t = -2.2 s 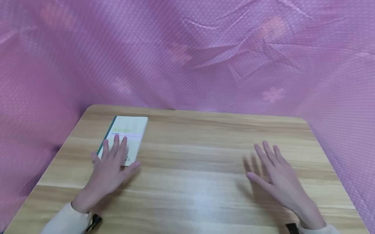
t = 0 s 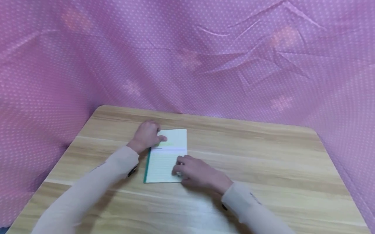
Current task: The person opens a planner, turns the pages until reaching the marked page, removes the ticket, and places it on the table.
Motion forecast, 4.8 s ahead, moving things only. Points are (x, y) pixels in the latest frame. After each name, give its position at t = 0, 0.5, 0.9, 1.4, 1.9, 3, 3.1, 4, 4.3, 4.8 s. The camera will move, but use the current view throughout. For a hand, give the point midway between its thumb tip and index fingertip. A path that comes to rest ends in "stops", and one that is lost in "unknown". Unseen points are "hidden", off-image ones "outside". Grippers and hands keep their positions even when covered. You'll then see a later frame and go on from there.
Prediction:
pale green notebook planner: (167, 155) (200, 163) (206, 166) (206, 166) (208, 164) (208, 163) (208, 164) (188, 161) stops
left hand: (161, 135) (192, 142) (197, 142) (196, 141) (191, 196) (191, 205) (191, 205) (165, 186) (157, 188) (158, 191)
right hand: (175, 177) (209, 187) (215, 190) (210, 188) (219, 145) (214, 132) (213, 129) (172, 136) (176, 143) (211, 137)

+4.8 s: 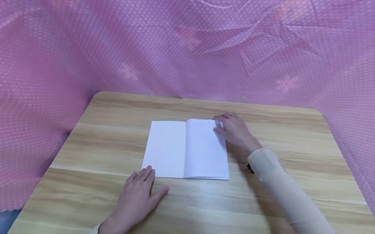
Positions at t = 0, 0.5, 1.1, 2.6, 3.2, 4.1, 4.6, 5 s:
left hand: (158, 179) (159, 178) (159, 179) (191, 167) (155, 170) (140, 175) stops
right hand: (211, 123) (213, 125) (212, 122) (191, 108) (203, 111) (214, 126) (215, 125) (215, 122)

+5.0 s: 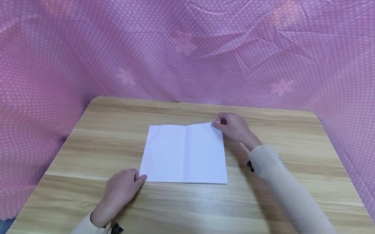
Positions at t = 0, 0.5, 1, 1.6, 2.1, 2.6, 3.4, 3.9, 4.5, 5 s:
left hand: (139, 181) (139, 179) (180, 176) (169, 172) (144, 178) (143, 181) (142, 181) (163, 173) (175, 170) (145, 176)
right hand: (212, 125) (203, 115) (191, 111) (193, 112) (207, 125) (210, 129) (207, 124) (199, 115) (191, 114) (208, 127)

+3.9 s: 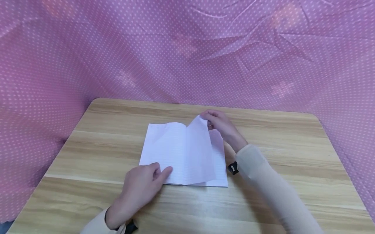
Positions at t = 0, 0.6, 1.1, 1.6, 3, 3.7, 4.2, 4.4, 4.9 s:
left hand: (163, 175) (175, 173) (145, 178) (143, 184) (144, 184) (180, 177) (155, 176) (148, 178) (144, 180)
right hand: (199, 117) (192, 116) (208, 129) (211, 133) (204, 118) (189, 115) (203, 123) (210, 129) (210, 132)

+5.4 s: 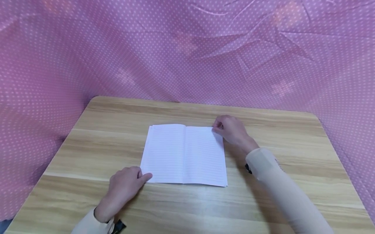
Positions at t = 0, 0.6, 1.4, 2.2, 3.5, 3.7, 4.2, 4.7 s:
left hand: (143, 179) (143, 178) (169, 166) (157, 171) (146, 175) (146, 175) (147, 173) (180, 174)
right hand: (211, 129) (205, 122) (192, 112) (202, 124) (207, 126) (207, 124) (200, 119) (191, 117)

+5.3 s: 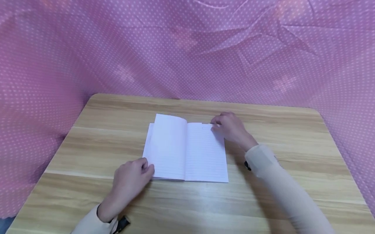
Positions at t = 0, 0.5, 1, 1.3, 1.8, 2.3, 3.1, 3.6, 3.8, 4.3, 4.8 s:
printed paper ticket: hidden hidden hidden hidden (200, 151) (200, 151) (200, 151) (199, 147) (207, 136) (229, 134) (247, 152)
left hand: (145, 170) (145, 173) (145, 173) (146, 173) (165, 165) (163, 167) (147, 173) stops
right hand: (209, 126) (211, 126) (209, 122) (205, 119) (194, 113) (192, 115) (210, 127) (205, 128) (211, 123) (232, 118) (247, 135)

